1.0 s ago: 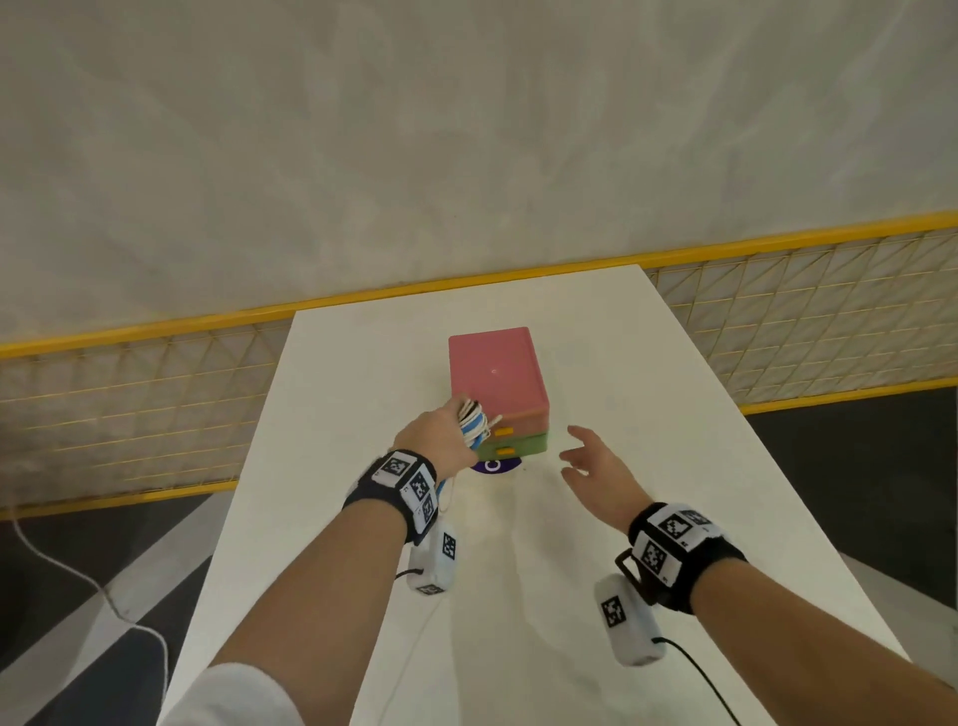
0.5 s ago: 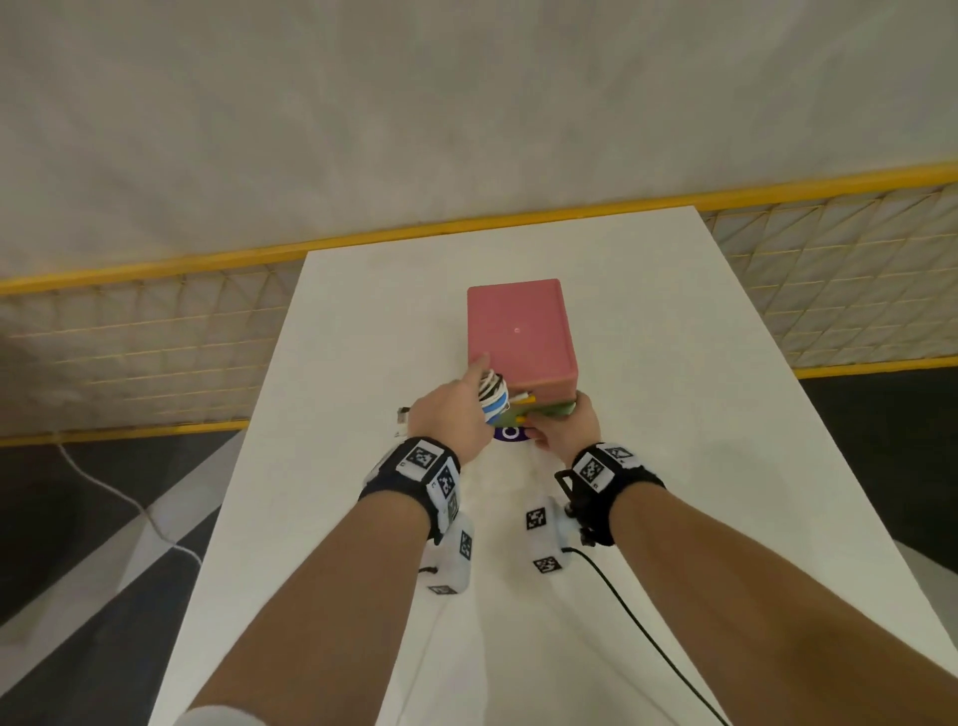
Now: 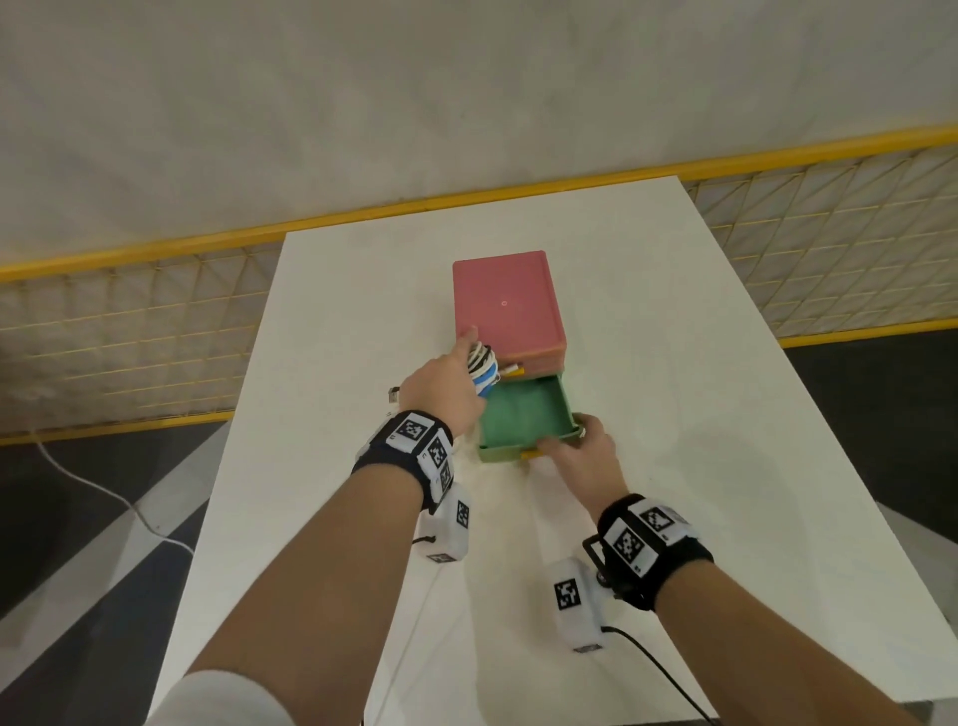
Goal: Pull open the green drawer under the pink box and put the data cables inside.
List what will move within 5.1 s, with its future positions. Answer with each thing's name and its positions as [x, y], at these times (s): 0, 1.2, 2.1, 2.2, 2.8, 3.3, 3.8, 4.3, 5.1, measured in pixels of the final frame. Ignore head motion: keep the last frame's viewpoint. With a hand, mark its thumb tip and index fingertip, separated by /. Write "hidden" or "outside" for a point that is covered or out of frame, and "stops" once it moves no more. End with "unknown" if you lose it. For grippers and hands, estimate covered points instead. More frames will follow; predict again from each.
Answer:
bundle of white, blue and black data cables: [481, 370] [525, 399] [529, 407] [529, 406] [532, 412] [534, 414] [523, 408] [526, 409] [526, 389]
left hand: [478, 392]/[473, 322] [538, 434]/[502, 404] [542, 433]/[492, 382] [538, 438]/[492, 382] [547, 443]/[523, 389] [522, 425]/[517, 384] [509, 444]/[526, 402] [502, 374]/[509, 332] [487, 370]/[509, 331]
right hand: [535, 439]/[562, 420] [554, 450]/[541, 386] [557, 446]/[543, 386] [558, 445]/[542, 385] [563, 441]/[549, 435] [552, 454]/[549, 438] [533, 462]/[524, 403] [531, 449]/[527, 403] [536, 422]/[489, 381]

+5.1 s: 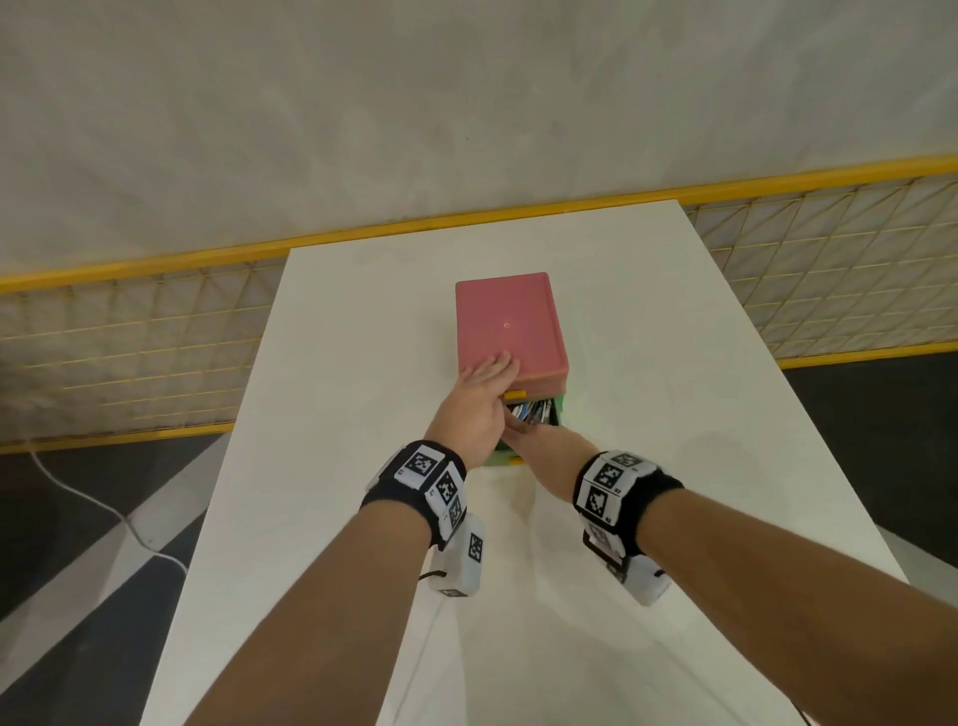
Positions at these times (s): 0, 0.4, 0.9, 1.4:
right hand: [538, 445]/[491, 402] [532, 436]/[508, 417] [522, 454]/[495, 418] [536, 440]/[509, 419]

